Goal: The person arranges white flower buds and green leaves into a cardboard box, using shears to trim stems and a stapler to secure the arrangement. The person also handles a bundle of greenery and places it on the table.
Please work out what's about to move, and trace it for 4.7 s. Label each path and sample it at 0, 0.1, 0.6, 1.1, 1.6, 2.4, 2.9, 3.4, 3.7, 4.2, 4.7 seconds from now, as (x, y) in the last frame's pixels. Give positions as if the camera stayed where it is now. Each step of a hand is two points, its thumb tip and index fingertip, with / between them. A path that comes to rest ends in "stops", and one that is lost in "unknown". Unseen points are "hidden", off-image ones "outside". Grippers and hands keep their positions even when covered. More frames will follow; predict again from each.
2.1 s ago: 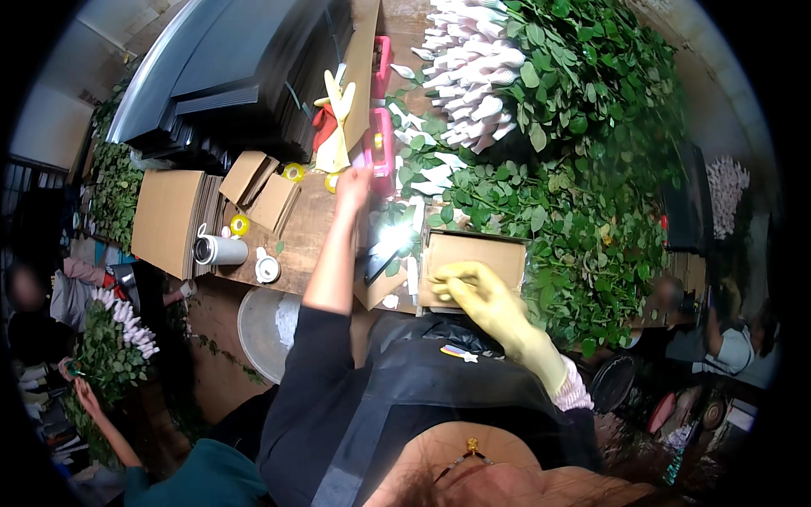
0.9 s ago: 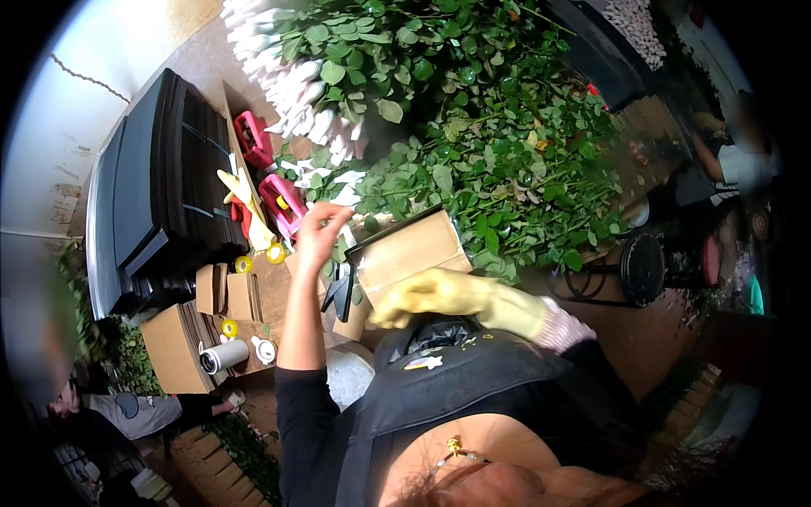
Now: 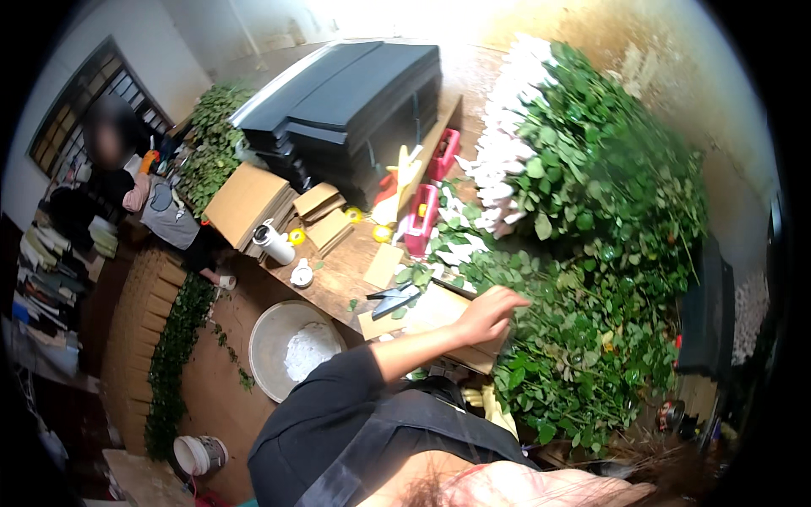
cardboard-wrapped rose bouquet: (456, 324) (456, 324) (456, 324) (494, 340) (486, 338) (498, 334) (498, 334) (511, 430) (530, 499) outside outside
left hand: (505, 314)/(526, 302) (469, 310)/(474, 299) (411, 335)/(414, 356) (424, 306)/(439, 322) (458, 286)/(487, 307) (460, 278)/(489, 295) (461, 276)/(491, 296) (459, 401)/(527, 374) (464, 461)/(538, 448) outside outside
right hand: (480, 389)/(470, 396) (484, 398)/(480, 406) (400, 342)/(406, 320) (394, 337)/(416, 333) (420, 369)/(430, 362) (429, 444)/(430, 436) (471, 445)/(473, 422) outside/(512, 475) outside outside outside

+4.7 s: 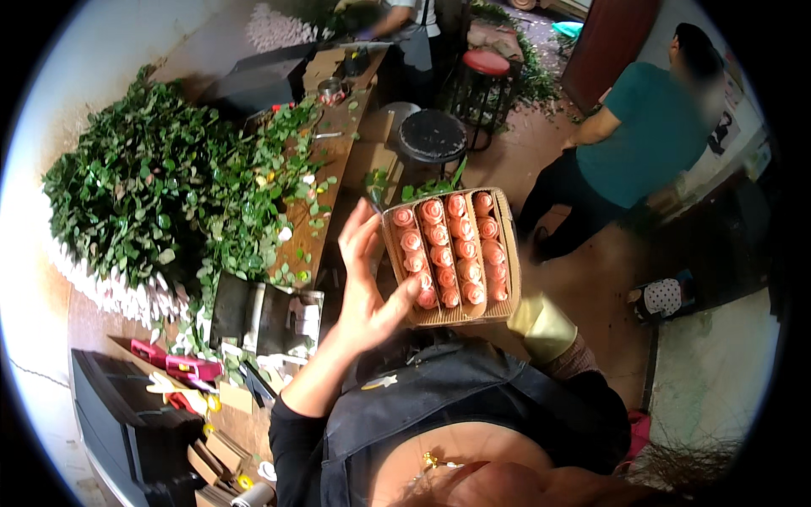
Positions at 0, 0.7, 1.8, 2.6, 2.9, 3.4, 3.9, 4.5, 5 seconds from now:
cardboard-wrapped rose bouquet: (451, 256) (469, 263) (467, 295) (531, 298) (531, 298) hidden hidden hidden hidden
left hand: (418, 285)/(379, 217) (461, 258)/(459, 230) (434, 291)/(427, 268) (368, 362)/(360, 349) (397, 282)/(404, 275) unknown
right hand: (457, 240)/(433, 211) (480, 245)/(447, 229) (480, 268)/(460, 260) (482, 319)/(487, 321) (438, 345)/(443, 341) (392, 314)/(395, 313) (364, 279)/(375, 279) (337, 218)/(356, 226) (344, 126)/(349, 127)

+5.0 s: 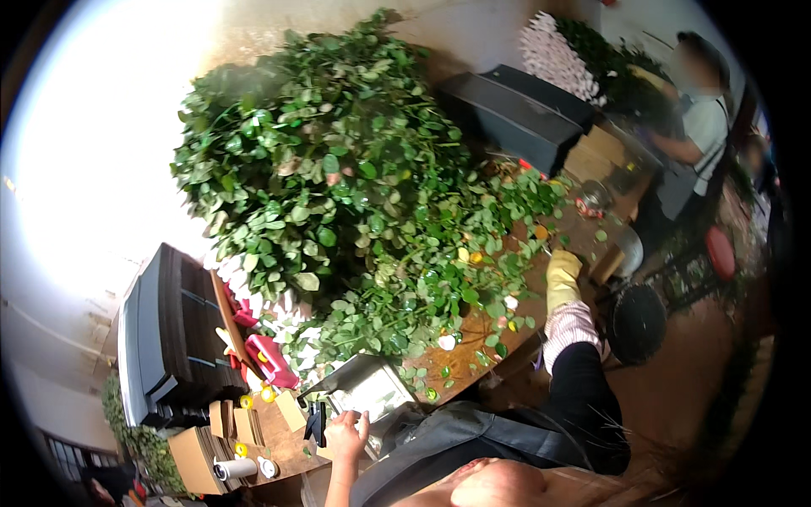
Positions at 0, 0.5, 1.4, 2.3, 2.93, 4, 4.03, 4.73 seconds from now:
metal pruning shears: (551, 252) (468, 267) (329, 338) (284, 148) (278, 151) (266, 175) (263, 173) (258, 198)
left hand: (366, 414)/(357, 421) (381, 373)/(343, 348) (358, 379)/(348, 366) (200, 211)/(181, 174) (202, 215)/(183, 176) (207, 199)/(185, 176) (206, 200)/(185, 175) (201, 220)/(183, 182)
right hand: (560, 253)/(563, 256) (489, 285)/(479, 293) (312, 361)/(302, 324) (276, 159)/(281, 139) (272, 170)/(279, 159) (276, 182)/(260, 170) (273, 180)/(258, 167) (273, 207)/(272, 197)

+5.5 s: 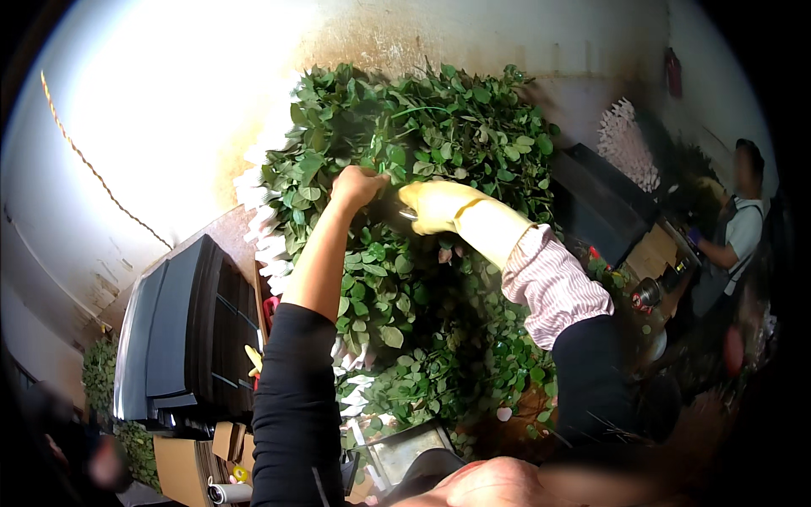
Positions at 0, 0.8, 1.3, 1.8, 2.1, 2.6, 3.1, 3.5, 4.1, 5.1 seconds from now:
metal pruning shears: (405, 210) (415, 215) (410, 219) (406, 202) (440, 214) (427, 229) (456, 363) (503, 466) (490, 484) (416, 175)
green plastic strap: (385, 150) (381, 149) (377, 150) (383, 156) (387, 160) (372, 169) (380, 161) (385, 139) (392, 175) (365, 142)
left hand: (390, 178)/(377, 180) (382, 184)/(366, 184) (384, 185)/(370, 181) (384, 188)/(373, 186) (387, 195)/(373, 191) (381, 195)/(367, 191) (385, 183)/(374, 185) (377, 176)/(377, 180) (378, 218)/(388, 235) (360, 142)/(353, 162)
right hand: (421, 225)/(411, 208) (416, 236)/(411, 214) (415, 239)/(412, 222) (411, 232)/(413, 225) (449, 236)/(433, 224) (438, 250)/(423, 233) (455, 376)/(450, 342) (526, 440)/(485, 447) (498, 466)/(464, 464) (417, 197)/(400, 174)

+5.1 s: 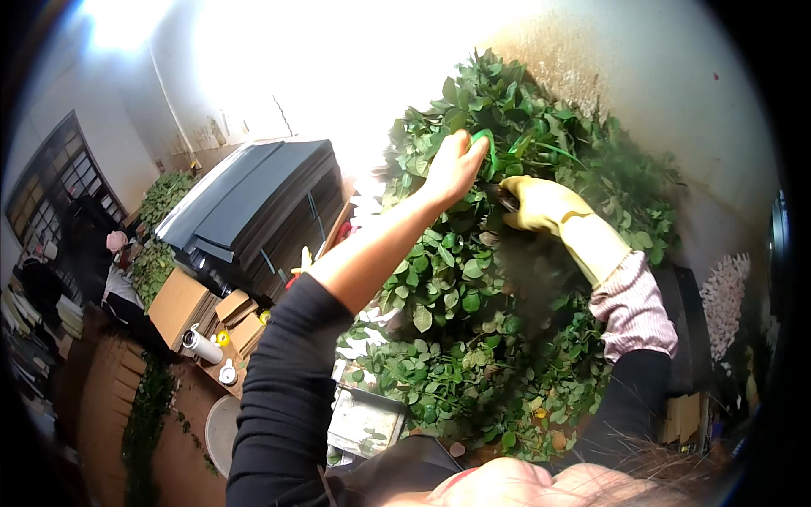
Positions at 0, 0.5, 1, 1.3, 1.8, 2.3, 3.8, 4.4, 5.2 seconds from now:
metal pruning shears: (508, 200) (490, 211) (423, 336) (480, 394) hidden hidden (583, 470) stops
green plastic strap: (490, 146) (515, 156) (534, 153) (497, 87) (328, 294) (291, 502) hidden hidden hidden
left hand: (484, 144)/(471, 157) (501, 160)/(484, 151) (521, 156)/(508, 167) (451, 68)/(447, 73) (197, 377)/(201, 370) outside (298, 417)/(303, 417) (289, 443)/(288, 446) (172, 268)/(182, 260)
right hand: (507, 220)/(506, 191) (485, 231)/(492, 206) (454, 358)/(443, 339) (476, 413)/(468, 388) (579, 443)/(606, 424) (417, 416)/(419, 387) (379, 453)/(382, 447) (362, 456)/(385, 438) outside

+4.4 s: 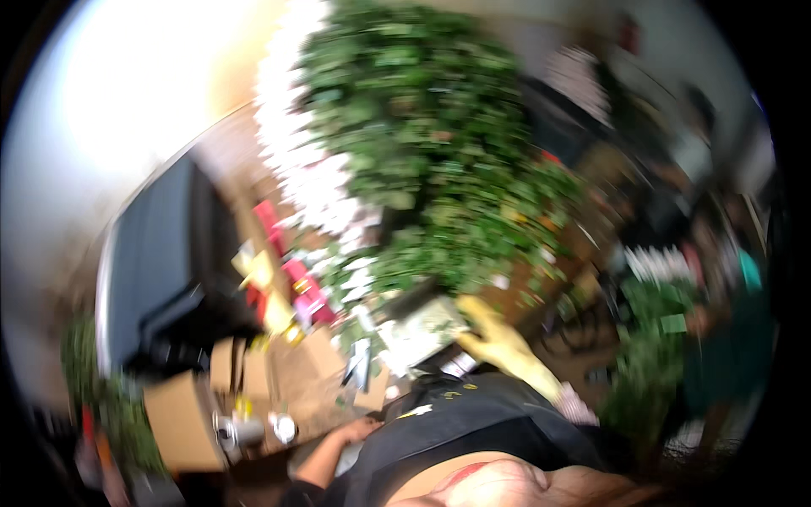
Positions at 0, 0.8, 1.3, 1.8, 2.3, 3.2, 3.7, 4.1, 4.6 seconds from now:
tied bundle of white buds with leaves: (653, 323) (653, 323) (653, 323) (656, 349) (600, 386) (470, 140) (406, 224) (393, 218) (374, 223)
left hand: (390, 422)/(389, 427) (157, 361)/(158, 347) (488, 329)/(484, 298) (619, 297)/(595, 276) (599, 347)/(585, 350) (366, 183)/(354, 153) (364, 287)/(320, 279) (371, 272)/(341, 243) (357, 257)/(318, 227)
right hand: (476, 335)/(475, 304) (596, 309)/(592, 292) (693, 379)/(695, 375) (686, 373)/(678, 361) (639, 409)/(620, 415) (505, 242)/(499, 232) (424, 247)/(425, 258) (453, 232)/(450, 205) (412, 202)/(407, 179)

